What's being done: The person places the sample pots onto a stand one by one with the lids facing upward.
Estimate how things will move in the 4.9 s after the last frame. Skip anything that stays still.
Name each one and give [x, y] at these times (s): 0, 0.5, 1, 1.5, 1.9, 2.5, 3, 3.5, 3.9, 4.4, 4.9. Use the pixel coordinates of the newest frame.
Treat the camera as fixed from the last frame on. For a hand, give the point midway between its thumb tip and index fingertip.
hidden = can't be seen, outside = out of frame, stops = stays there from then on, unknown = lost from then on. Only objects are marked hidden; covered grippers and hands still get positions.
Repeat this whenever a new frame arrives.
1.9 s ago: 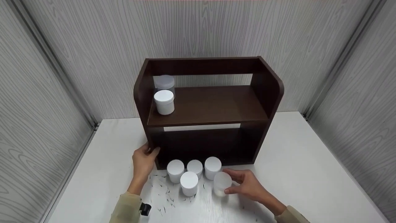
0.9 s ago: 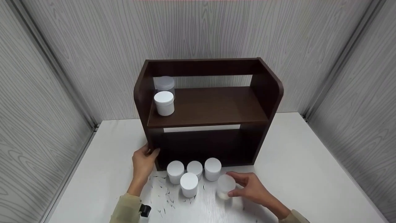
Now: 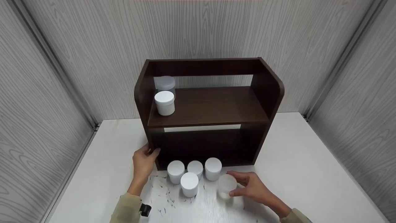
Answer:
translucent sample pot: [227, 186] [227, 186] [229, 187] [229, 186] [230, 186] [233, 183] [234, 177] [234, 171] [235, 162] [233, 147] [224, 131]
right hand: [226, 179] [227, 179] [228, 179] [228, 180] [229, 178] [232, 175] [233, 170] [233, 163] [235, 154] [233, 139] [224, 122]

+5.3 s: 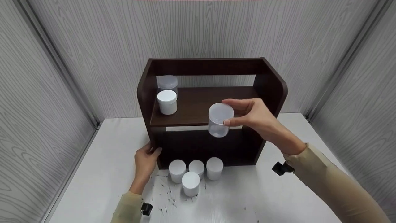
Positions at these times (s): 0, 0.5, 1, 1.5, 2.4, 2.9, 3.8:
translucent sample pot: [220, 120] [214, 108] [206, 99] [198, 93] [190, 88] [189, 87] [187, 87]
right hand: [220, 110] [213, 99] [205, 90] [197, 83] [189, 78] [188, 77] [185, 78]

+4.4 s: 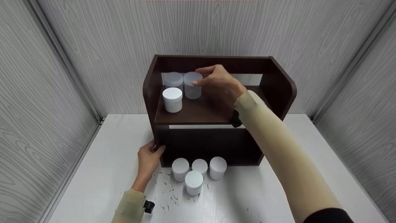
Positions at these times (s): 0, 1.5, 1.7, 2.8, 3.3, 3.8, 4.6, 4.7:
right hand: [191, 75] [224, 116] [232, 134] [242, 178] [232, 171] [225, 163] [217, 161] [217, 161]

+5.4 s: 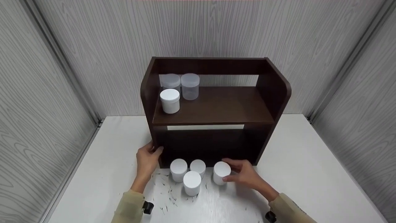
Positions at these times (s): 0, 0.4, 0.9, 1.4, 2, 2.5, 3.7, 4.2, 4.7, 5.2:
tall white sample pot: [222, 173] [224, 174] [227, 176] [227, 176] [229, 175] [232, 174] [230, 158] [223, 147] [215, 128] [205, 109]
right hand: [220, 166] [223, 167] [225, 169] [225, 169] [227, 168] [230, 167] [229, 150] [222, 138] [215, 118] [204, 99]

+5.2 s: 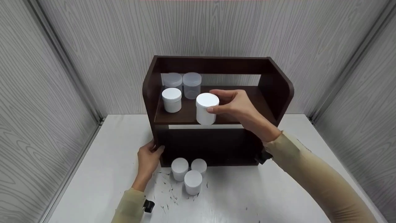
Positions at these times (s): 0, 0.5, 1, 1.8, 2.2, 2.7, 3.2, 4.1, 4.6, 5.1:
tall white sample pot: [207, 108] [198, 101] [194, 99] stops
right hand: [206, 98] [197, 90] [192, 87] [190, 86] [191, 87] [205, 93] [220, 116] [237, 168] [234, 176] [229, 176]

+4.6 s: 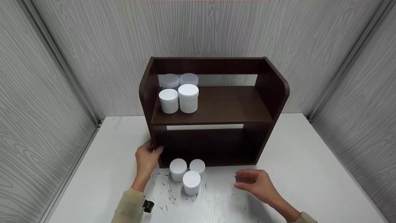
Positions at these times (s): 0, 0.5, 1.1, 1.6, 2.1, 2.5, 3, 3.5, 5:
small white sample pot: [197, 168] [197, 168] [197, 168] [197, 168] [197, 168] [197, 167] [200, 169] [212, 176] [222, 181]
right hand: [232, 176] [227, 176] [215, 168] [204, 163] [198, 162] [196, 163] [199, 165] [210, 170] [221, 175]

